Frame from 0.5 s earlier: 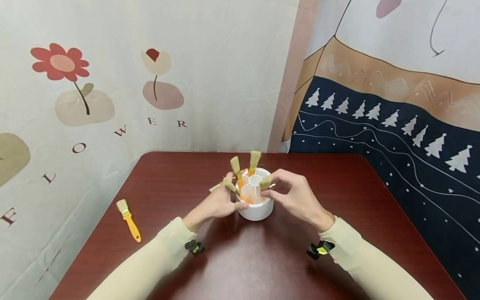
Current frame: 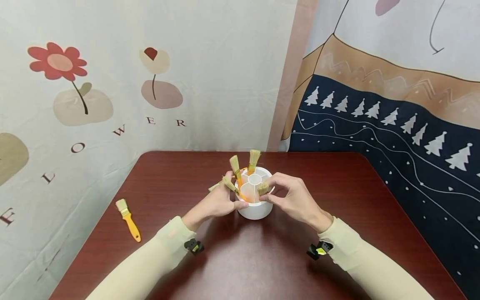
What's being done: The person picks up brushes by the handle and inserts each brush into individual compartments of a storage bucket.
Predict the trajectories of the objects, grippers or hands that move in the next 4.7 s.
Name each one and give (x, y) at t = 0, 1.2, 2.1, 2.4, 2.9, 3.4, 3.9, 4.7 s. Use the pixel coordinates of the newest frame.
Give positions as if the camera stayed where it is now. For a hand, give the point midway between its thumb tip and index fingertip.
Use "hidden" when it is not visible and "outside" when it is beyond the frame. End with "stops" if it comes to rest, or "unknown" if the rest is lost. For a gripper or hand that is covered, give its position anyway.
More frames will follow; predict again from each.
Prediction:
yellow-handled brush: (263, 190) (260, 194) (245, 194) stops
yellow-handled brush: (216, 186) (216, 186) (216, 186) (216, 186) (216, 186) (225, 180) (225, 178) (209, 171)
left hand: (238, 188) (238, 188) (237, 188) (235, 188) (214, 182) (216, 182) (212, 184) (201, 172)
right hand: (254, 197) (252, 202) (257, 190) stops

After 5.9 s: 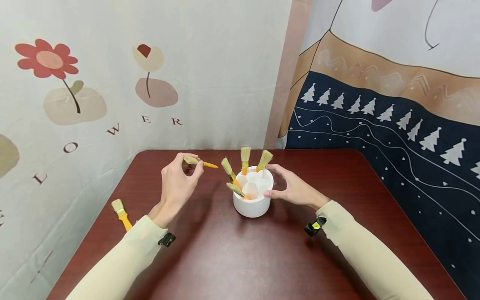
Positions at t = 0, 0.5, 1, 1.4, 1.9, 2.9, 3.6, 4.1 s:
yellow-handled brush: (200, 163) (197, 162) (198, 165) (202, 166) (210, 169) (233, 176) (239, 180) (240, 181)
left hand: (192, 161) (189, 158) (187, 160) (191, 161) (201, 164) (225, 173) (233, 179) (234, 182)

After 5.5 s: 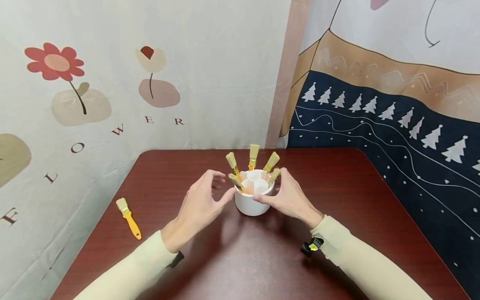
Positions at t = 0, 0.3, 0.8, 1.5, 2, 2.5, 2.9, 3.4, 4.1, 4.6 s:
yellow-handled brush: (128, 217) (128, 217) (128, 217) (129, 215) (136, 210) (140, 204) (147, 188) (162, 183) (179, 173) (192, 168)
left hand: (223, 184) (193, 184) (132, 200) (122, 208) (134, 204) (135, 204) (144, 189) (160, 178) (174, 170) (186, 167)
right hand: (256, 187) (257, 187) (256, 188) (256, 188) (257, 189) (258, 182) (258, 177) (254, 180) stops

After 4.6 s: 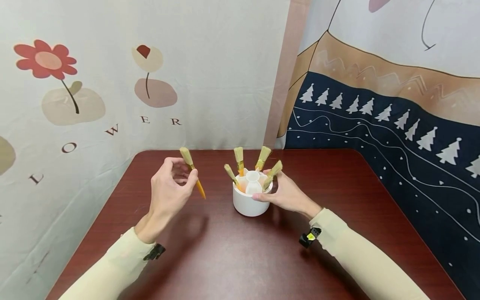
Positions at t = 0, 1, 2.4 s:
yellow-handled brush: (193, 172) (214, 167) (238, 179)
left hand: (183, 168) (205, 166) (231, 180)

